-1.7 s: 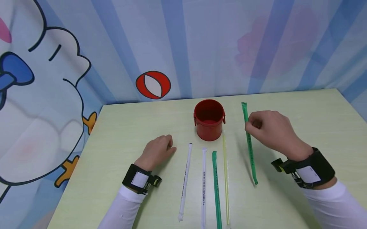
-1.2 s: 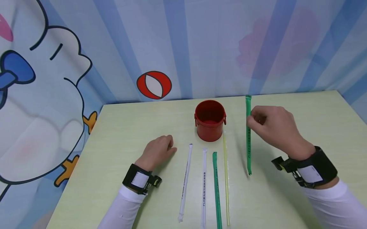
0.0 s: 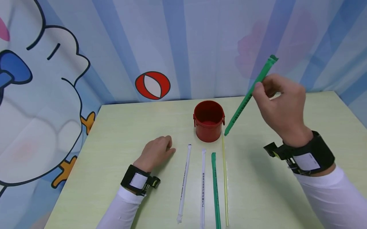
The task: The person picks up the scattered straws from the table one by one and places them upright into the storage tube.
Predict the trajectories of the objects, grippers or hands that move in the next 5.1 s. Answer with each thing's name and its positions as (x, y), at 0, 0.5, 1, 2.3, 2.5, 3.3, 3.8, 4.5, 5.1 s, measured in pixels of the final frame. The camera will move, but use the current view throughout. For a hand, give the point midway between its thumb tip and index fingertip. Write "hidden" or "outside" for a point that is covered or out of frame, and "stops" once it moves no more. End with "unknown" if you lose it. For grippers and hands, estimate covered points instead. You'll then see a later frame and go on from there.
green wrapped straw: (249, 95) (254, 82) (246, 85) (229, 103) (228, 104) (226, 107) (224, 105) stops
right hand: (253, 90) (257, 81) (249, 82) (231, 97) (229, 99) (228, 103) (231, 111) (235, 134) (235, 134)

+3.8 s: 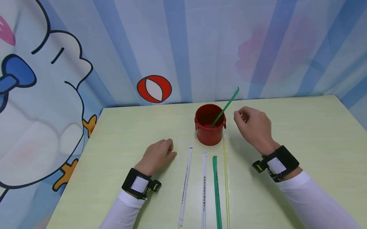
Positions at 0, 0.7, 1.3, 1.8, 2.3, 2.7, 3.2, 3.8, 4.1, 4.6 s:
white wrapped straw: (186, 186) (186, 186) (186, 186) (186, 186) (185, 186) (184, 186) (181, 182) (179, 164) (177, 158) (176, 145)
left hand: (174, 150) (175, 150) (177, 151) (186, 162) (187, 165) (184, 164) (181, 159) (178, 145) (176, 140) (173, 131)
right hand: (232, 115) (236, 137) stops

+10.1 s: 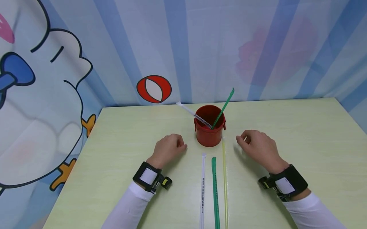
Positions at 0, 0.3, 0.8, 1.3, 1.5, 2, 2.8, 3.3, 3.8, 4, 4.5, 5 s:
yellow straw in clear wrapper: (226, 184) (226, 184) (226, 184) (226, 184) (226, 184) (226, 185) (231, 184) (234, 184) (235, 180) (236, 178) (236, 171) (238, 162)
right hand: (235, 138) (234, 139) (231, 143) (225, 155) (224, 160) (225, 162) (226, 162) (226, 160) (228, 155) (228, 154) (231, 148) (234, 142)

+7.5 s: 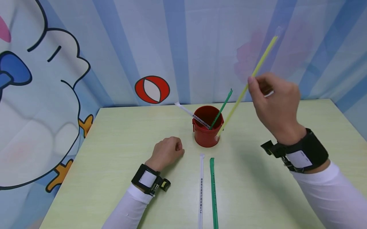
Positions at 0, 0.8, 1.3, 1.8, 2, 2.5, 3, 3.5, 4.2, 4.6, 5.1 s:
yellow straw in clear wrapper: (247, 88) (247, 81) (239, 91) (234, 98) (233, 99) (231, 102) (230, 103) (228, 101) stops
right hand: (246, 85) (244, 83) (237, 90) (232, 97) (231, 98) (228, 102) (228, 104) (232, 112) (235, 140) (235, 146) (235, 148)

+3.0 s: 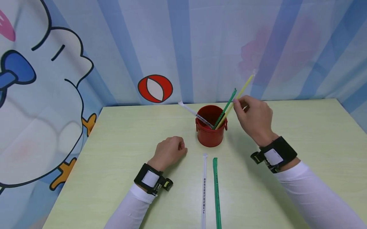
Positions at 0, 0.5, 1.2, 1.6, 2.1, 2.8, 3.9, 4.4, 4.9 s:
white wrapped straw: (205, 194) (205, 194) (205, 194) (205, 194) (205, 194) (205, 194) (203, 194) (201, 192) (192, 178)
right hand: (232, 103) (235, 111) (238, 140) (239, 146) stops

